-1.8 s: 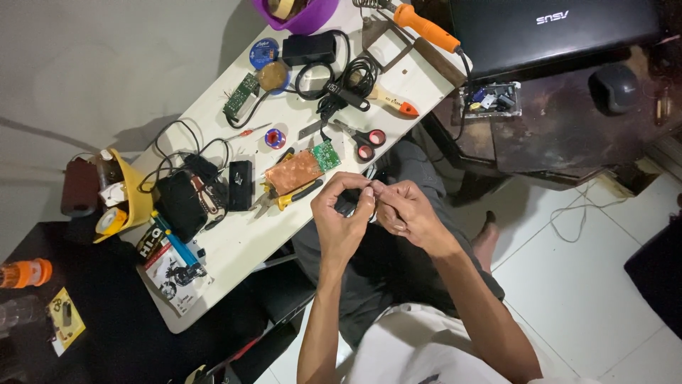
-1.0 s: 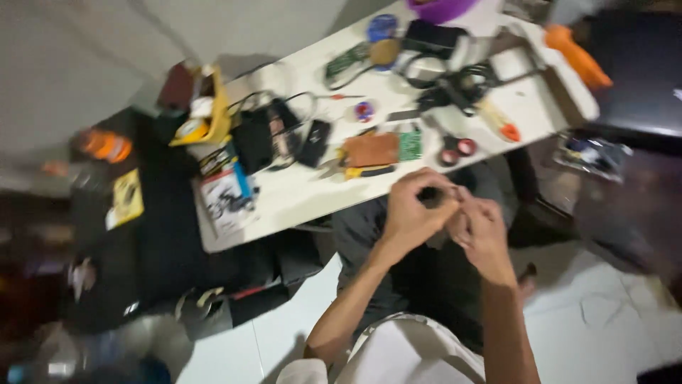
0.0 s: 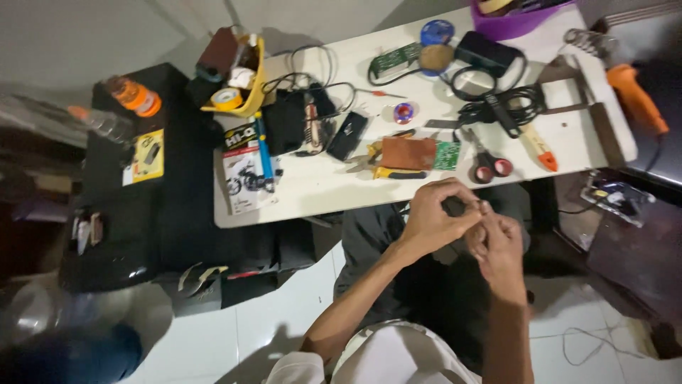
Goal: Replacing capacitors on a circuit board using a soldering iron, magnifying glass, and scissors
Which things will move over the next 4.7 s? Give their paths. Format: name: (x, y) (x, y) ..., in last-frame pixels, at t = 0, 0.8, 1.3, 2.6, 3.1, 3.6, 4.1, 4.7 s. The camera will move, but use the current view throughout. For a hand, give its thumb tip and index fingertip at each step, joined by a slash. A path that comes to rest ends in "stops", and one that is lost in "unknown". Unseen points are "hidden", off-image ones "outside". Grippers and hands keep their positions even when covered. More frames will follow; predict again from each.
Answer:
tiny dark capacitor: (478, 203) (486, 213) (498, 214) (488, 214) (492, 213) hidden hidden hidden
left hand: (476, 205)/(478, 203) (481, 212)/(492, 217) (490, 220)/(491, 217) (482, 218)/(490, 218) (483, 213)/(486, 217) (491, 213)/(486, 213) (508, 227)/(499, 223) (543, 249)/(531, 247)
right hand: (487, 209)/(481, 240) (488, 215)/(480, 249) (502, 218)/(496, 253) (490, 216)/(488, 242) (497, 211)/(497, 239) (505, 210)/(490, 251) (510, 225)/(502, 296) (534, 245)/(510, 313)

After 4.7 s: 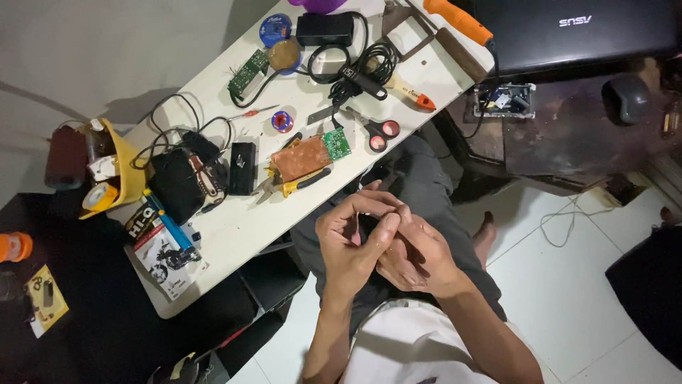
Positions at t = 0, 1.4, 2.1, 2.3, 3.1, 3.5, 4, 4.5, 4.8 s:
black magnifying glass: (343, 71) (336, 61) (356, 130) (349, 157) (350, 168) (349, 169) (352, 167) (348, 164) (351, 158)
tiny dark capacitor: hidden (218, 197) (233, 199) stops
left hand: (401, 215)/(395, 215) (217, 198)/(218, 192) (232, 202)/(236, 196) stops
right hand: (405, 207)/(411, 279) (346, 80)/(353, 61) (365, 150)/(376, 132) (360, 170)/(366, 152) (359, 178)/(367, 160) (357, 176)/(366, 159) (359, 175)/(365, 159) (357, 172)/(363, 156) (361, 165)/(367, 148)

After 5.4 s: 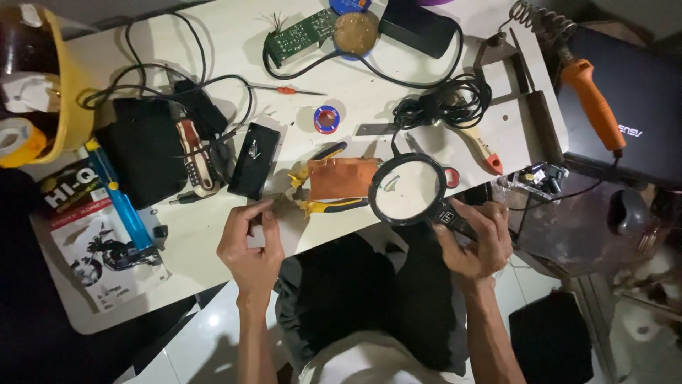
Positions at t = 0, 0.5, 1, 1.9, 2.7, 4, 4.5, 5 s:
black magnifying glass: (429, 206) (431, 202) (434, 200) (451, 94) (432, 89) stops
orange soldering iron: (585, 89) (585, 89) (585, 89) (585, 89) (585, 89) (519, 225) (479, 218) (507, 194)
left hand: (264, 207)/(272, 200) (269, 207)/(277, 208) (277, 213)/(274, 205) (272, 204)/(280, 199) (363, 199)/(358, 183) (378, 186)/(379, 159) (377, 183)/(381, 154) (378, 183)/(381, 150)
right hand: (436, 218)/(456, 204) (437, 220)/(459, 204) (442, 213)/(464, 200) (465, 113)/(481, 97) (474, 93)/(488, 86) (516, 236)/(531, 228) (473, 219)/(490, 212) (525, 195)/(527, 192)

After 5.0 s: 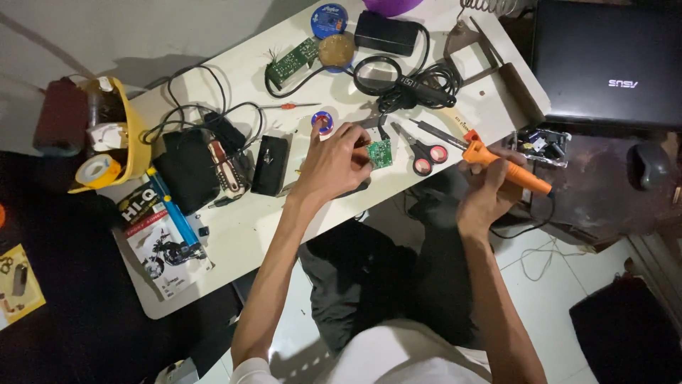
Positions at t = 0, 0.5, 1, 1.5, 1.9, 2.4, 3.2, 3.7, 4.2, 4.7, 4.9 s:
orange soldering iron: (488, 160) (484, 159) (467, 146) (462, 158) (436, 201) (431, 207) (429, 205) (429, 203) (469, 140) (454, 93) (436, 78)
right hand: (501, 156)/(504, 154) (494, 154)/(491, 149) (479, 134)/(471, 136) (458, 150)/(464, 147) (425, 200)/(443, 198) (425, 202)/(435, 202) (421, 201)/(432, 201) (423, 200)/(434, 200) (461, 134)/(475, 133) (461, 86)/(472, 62) (444, 66)/(449, 45)

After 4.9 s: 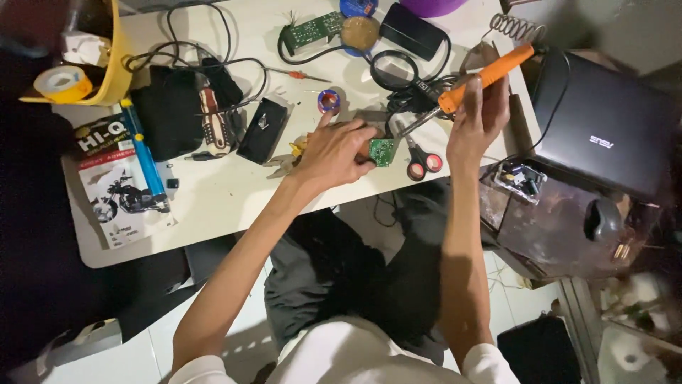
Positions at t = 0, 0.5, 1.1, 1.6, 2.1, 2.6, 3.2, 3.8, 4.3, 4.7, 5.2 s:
right hand: (476, 81)/(487, 63) (456, 75)/(474, 43) (457, 77)/(475, 48) (461, 76)/(471, 55) (461, 75)/(471, 56) (462, 77)/(476, 56) (466, 80)/(487, 54) (472, 82)/(487, 59) stops

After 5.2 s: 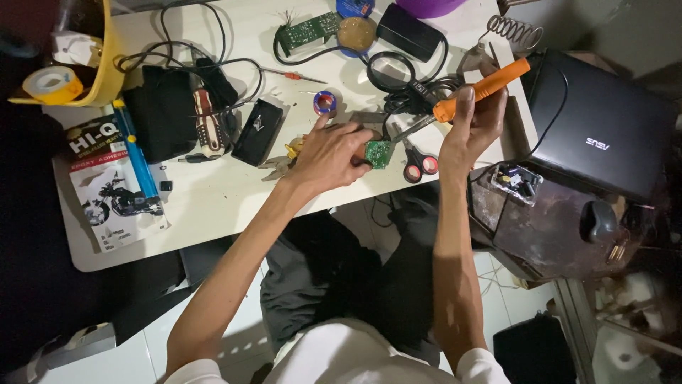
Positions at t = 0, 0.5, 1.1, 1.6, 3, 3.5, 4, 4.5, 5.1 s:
left hand: (362, 167)/(368, 139) (365, 168)/(364, 148) (362, 167)/(367, 143) (363, 167)/(362, 147) (368, 167)/(366, 146) (365, 166)/(363, 144) (364, 167)/(358, 149) stops

